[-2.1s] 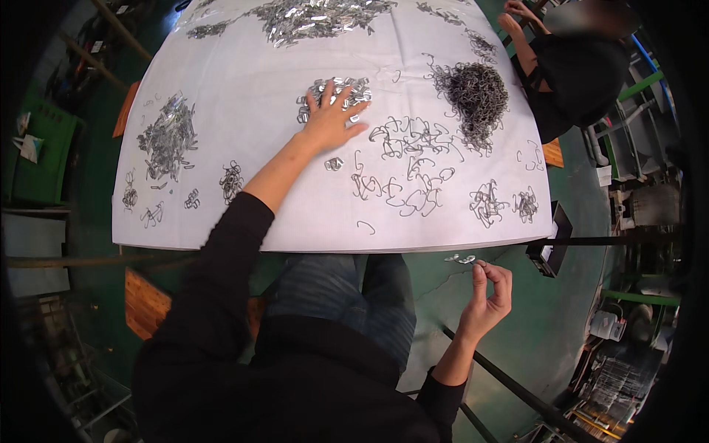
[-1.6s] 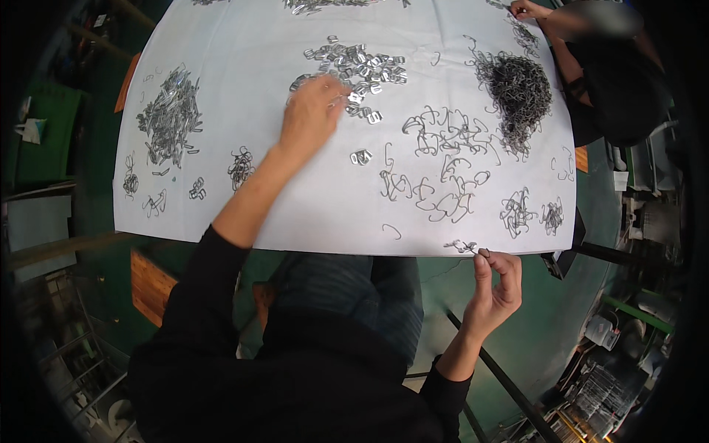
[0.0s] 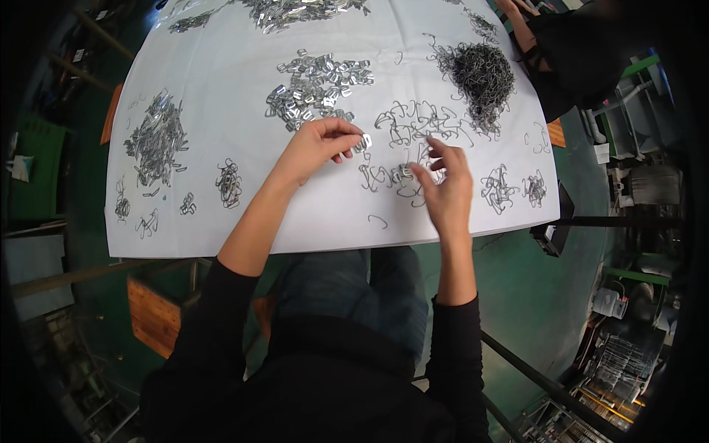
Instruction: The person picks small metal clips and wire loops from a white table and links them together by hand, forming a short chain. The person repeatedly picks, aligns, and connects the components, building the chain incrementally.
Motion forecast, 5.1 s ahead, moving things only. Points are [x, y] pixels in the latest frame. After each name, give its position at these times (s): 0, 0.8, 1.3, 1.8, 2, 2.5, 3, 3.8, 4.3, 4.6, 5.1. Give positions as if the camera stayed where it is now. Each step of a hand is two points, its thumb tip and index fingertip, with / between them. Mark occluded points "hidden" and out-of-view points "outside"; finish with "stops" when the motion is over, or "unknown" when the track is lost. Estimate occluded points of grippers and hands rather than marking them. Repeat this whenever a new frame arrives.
short chain of metal clips and wire loops: [405, 172] [405, 172] [405, 172] [405, 172] [405, 172] [405, 172] [405, 172] [381, 163] [365, 158] [383, 170] [413, 198]
tangled clump of dark wire loops: [482, 78] [476, 77] [475, 67] [459, 78] [461, 82] [468, 75] [478, 70] [470, 79] stops
left hand: [356, 138]/[360, 135] [341, 167]/[346, 146] [403, 181]/[406, 165] [393, 142]/[390, 139] [386, 139]/[385, 136] [380, 141]/[380, 137] [358, 143]/[362, 140] [330, 146]/[331, 144] [352, 154]/[353, 148] [365, 164]/[367, 158] [357, 135]/[351, 131]
right hand: [409, 165]/[423, 142] [469, 62]/[502, 52] [490, 64]/[503, 51] [469, 89]/[484, 74] [469, 94]/[488, 78] [484, 83]/[499, 70] [491, 71]/[503, 58] [370, 86]/[375, 88] [373, 151]/[378, 147] [398, 167]/[405, 165] [421, 199]/[431, 201]

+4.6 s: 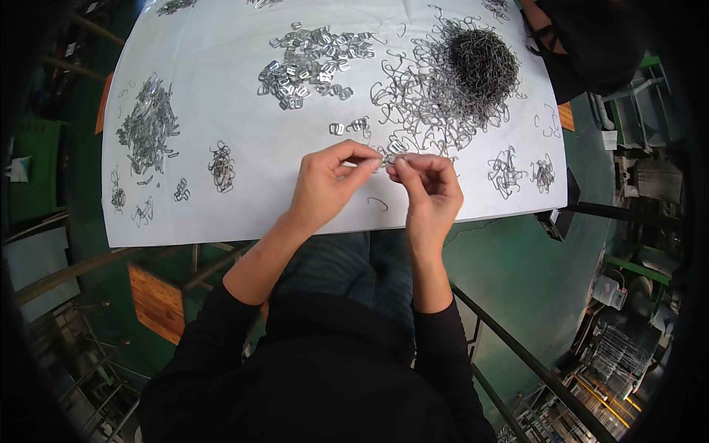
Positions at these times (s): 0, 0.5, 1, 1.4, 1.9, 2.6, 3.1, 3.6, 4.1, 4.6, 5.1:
short chain of metal clips and wire loops: [387, 161] [418, 191] [408, 196] [408, 197] [400, 196] [367, 136] [330, 125] [354, 142] [384, 156] [411, 174] [369, 169]
left hand: [367, 157]/[369, 150] [359, 121]/[352, 117] [355, 140]/[355, 134] [347, 123]/[351, 115] [365, 122]/[362, 121] [368, 119]/[374, 116] [328, 115]/[335, 106] [340, 142]/[346, 131] [367, 156]/[370, 147] [322, 125]/[322, 113] [334, 123]/[329, 109]
right hand: [403, 163]/[411, 161] [427, 198]/[437, 200] [418, 203]/[426, 204] [417, 205]/[426, 207] [409, 203]/[418, 204] [375, 147]/[379, 144] [395, 115]/[402, 117] [406, 127]/[410, 119] [399, 157]/[415, 147] [417, 179]/[434, 177] [381, 173]/[396, 172]

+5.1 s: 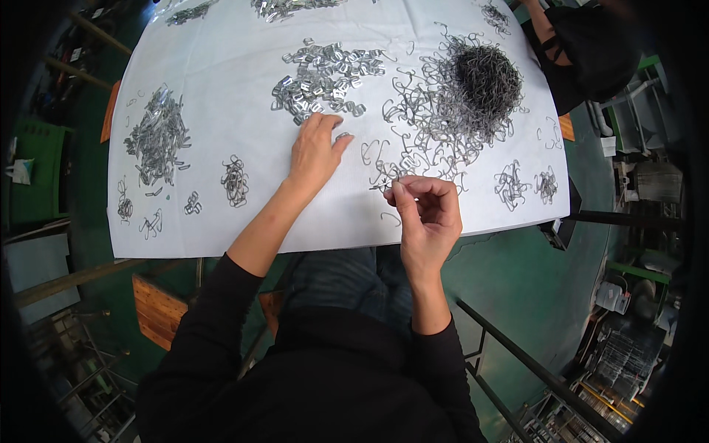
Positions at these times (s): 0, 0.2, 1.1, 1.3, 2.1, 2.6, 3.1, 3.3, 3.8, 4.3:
short chain of metal clips and wire loops: [383, 185] [376, 183] [323, 132] [332, 152] [453, 218] [459, 271] [439, 282] [435, 282] [426, 277] [426, 279]
flat silver clip: hidden hidden hidden hidden hidden hidden [365, 138] [361, 133] [437, 265] hidden
left hand: [346, 139]/[341, 126] [349, 141]/[344, 136] [316, 131]/[317, 124] [320, 149]/[325, 136] [400, 161]/[400, 152] [402, 146]/[397, 140] [371, 132]/[371, 128] [360, 128]/[360, 124] [425, 265]/[428, 255] [414, 281]/[422, 275]
right hand: [398, 188]/[412, 188] [387, 183]/[400, 183] [380, 104]/[393, 110] [379, 107]/[383, 112] [483, 229]/[508, 238] [480, 281]/[498, 290] [454, 290]/[470, 296] [451, 291]/[467, 296] [433, 284]/[449, 291] [440, 236]/[445, 235]

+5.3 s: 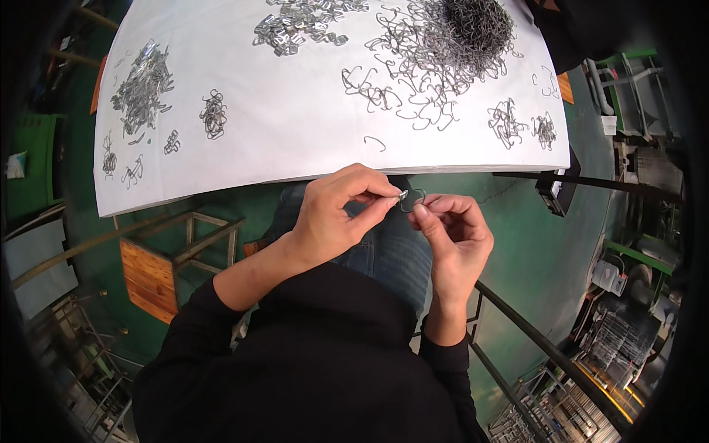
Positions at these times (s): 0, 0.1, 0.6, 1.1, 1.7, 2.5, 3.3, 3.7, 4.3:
short chain of metal clips and wire loops: [403, 197] [406, 199] [409, 197] [394, 198] [409, 184] [393, 186] [404, 189] [406, 192] [410, 191]
flat silver clip: hidden hidden [341, 40] [396, 141] [410, 179] hidden hidden hidden hidden
left hand: [387, 201]/[393, 192] [390, 202]/[396, 194] [341, 52]/[341, 43] [382, 137]/[386, 129] [398, 184]/[406, 172] [384, 190]/[392, 179] [374, 130]/[375, 118] [337, 45]/[329, 42] [406, 184]/[411, 173]
right hand: [419, 206]/[430, 203] [418, 207]/[429, 206] [431, 213]/[445, 220] [408, 204]/[418, 208] [407, 197]/[417, 198] [420, 103]/[430, 92] [432, 204]/[461, 201] [425, 205]/[453, 205] [412, 205]/[437, 201]

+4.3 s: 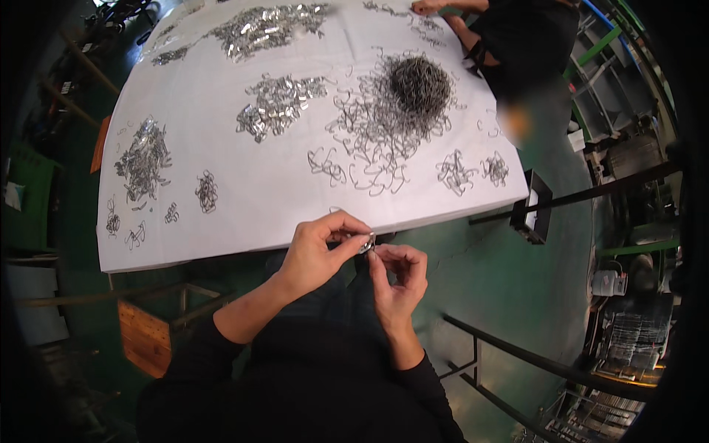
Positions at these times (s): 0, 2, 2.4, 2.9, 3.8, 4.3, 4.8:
short chain of metal clips and wire loops: [367, 246] [332, 237] [339, 234] [330, 237] [365, 254] [359, 245] [361, 252]
bent wire loop: hidden hidden hidden [362, 155] [375, 254] [388, 250] hidden
left hand: [362, 240]/[366, 231] [359, 266]/[362, 257] [357, 266]/[360, 257] [355, 268]/[357, 260] [355, 259]/[355, 251] [310, 178]/[310, 172] [298, 148]/[294, 143]
right hand: [370, 257]/[391, 250] [353, 178]/[355, 163] [381, 152]/[377, 147] [365, 156]/[368, 154] [380, 259]/[394, 245] [388, 258]/[407, 258] [378, 264]/[393, 265]

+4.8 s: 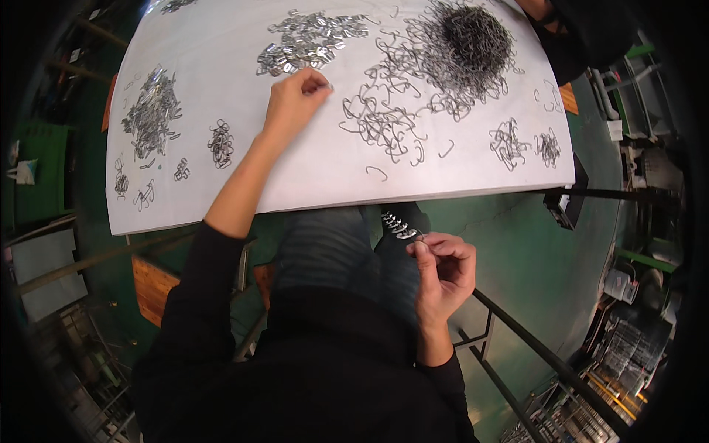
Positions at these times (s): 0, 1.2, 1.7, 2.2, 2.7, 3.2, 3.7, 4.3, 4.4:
flat silver clip: hidden [306, 90] [306, 90] [306, 90] [303, 85] [387, 187] [411, 212] hidden hidden
bent wire loop: hidden [440, 108] [437, 139] [419, 225] hidden hidden hidden hidden hidden
left hand: [331, 94]/[326, 88] [400, 234]/[411, 226] [394, 232]/[404, 223] [395, 236]/[397, 226] [312, 89]/[306, 79] [376, 177]/[379, 172] [396, 214]/[400, 206] [397, 225]/[397, 216] [395, 224]/[395, 215]
right hand: [420, 245]/[437, 248] [442, 110]/[449, 114] [441, 139]/[444, 143] [422, 233]/[444, 233] [426, 239]/[447, 249] [408, 233]/[426, 242] [403, 225]/[418, 231] [394, 85]/[406, 87] [392, 90]/[406, 89]

